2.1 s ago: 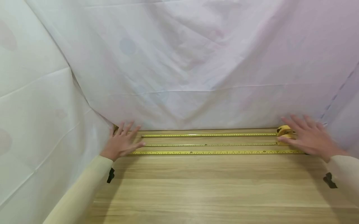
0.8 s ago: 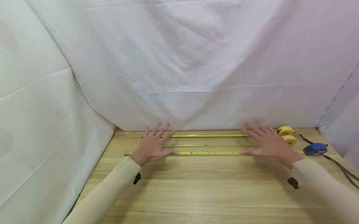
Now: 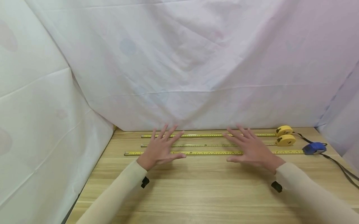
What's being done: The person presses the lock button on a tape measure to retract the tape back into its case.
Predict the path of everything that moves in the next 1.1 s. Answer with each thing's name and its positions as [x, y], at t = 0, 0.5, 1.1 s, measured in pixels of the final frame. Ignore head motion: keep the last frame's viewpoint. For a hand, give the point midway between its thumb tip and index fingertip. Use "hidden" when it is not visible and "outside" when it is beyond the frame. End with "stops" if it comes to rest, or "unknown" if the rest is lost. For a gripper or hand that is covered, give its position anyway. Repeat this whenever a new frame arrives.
left hand: [185, 143] [181, 147] [162, 139]
right hand: [228, 147] [230, 147] [255, 138]

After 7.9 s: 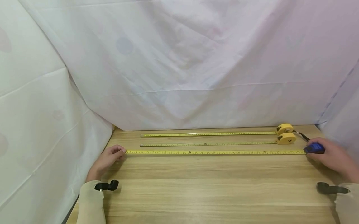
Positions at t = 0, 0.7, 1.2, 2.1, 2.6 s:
blue tape measure: [315, 148] [315, 149] [314, 148] [319, 147] [325, 142]
left hand: [124, 153] [123, 153] [123, 153] [121, 151] [118, 148]
right hand: [312, 151] [313, 152] [311, 152] [313, 149] [319, 145]

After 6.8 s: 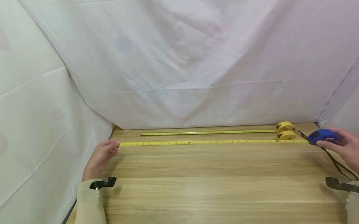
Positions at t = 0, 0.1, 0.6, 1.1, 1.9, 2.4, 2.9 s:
blue tape measure: [323, 137] [321, 137] [317, 137] [311, 137] [308, 137] [304, 136] [301, 136]
left hand: [118, 144] [118, 144] [120, 143] [124, 143] stops
right hand: [323, 137] [321, 137] [317, 137] [308, 138] [306, 137] [303, 136] [300, 137]

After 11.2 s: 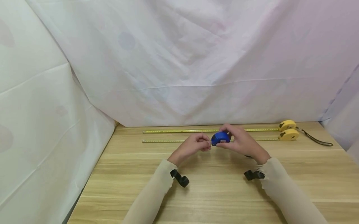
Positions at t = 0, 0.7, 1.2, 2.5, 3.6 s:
blue tape measure: [221, 138] [220, 140] [217, 143] [210, 158] [209, 160]
left hand: [212, 144] [215, 141] [217, 145] [211, 162] [210, 165]
right hand: [219, 141] [217, 143] [214, 146] [213, 163] [212, 166]

